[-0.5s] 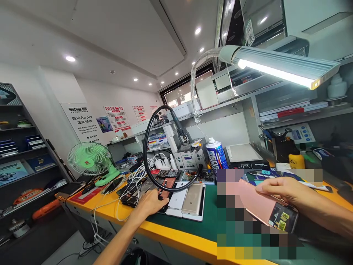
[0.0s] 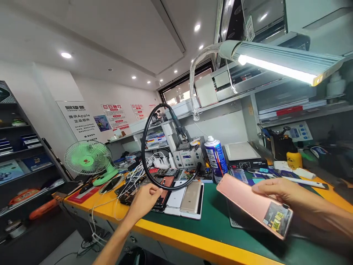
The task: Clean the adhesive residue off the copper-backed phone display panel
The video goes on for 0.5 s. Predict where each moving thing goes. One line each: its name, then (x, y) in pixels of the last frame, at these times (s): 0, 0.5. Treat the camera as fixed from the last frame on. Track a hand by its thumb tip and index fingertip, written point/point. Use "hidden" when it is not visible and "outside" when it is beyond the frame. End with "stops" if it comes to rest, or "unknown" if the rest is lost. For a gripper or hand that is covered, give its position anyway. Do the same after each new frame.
copper-backed phone display panel: (255, 204) (244, 212)
left hand: (164, 191)/(161, 194) (239, 215)/(237, 213)
right hand: (249, 188)/(254, 198) (244, 197)/(248, 201)

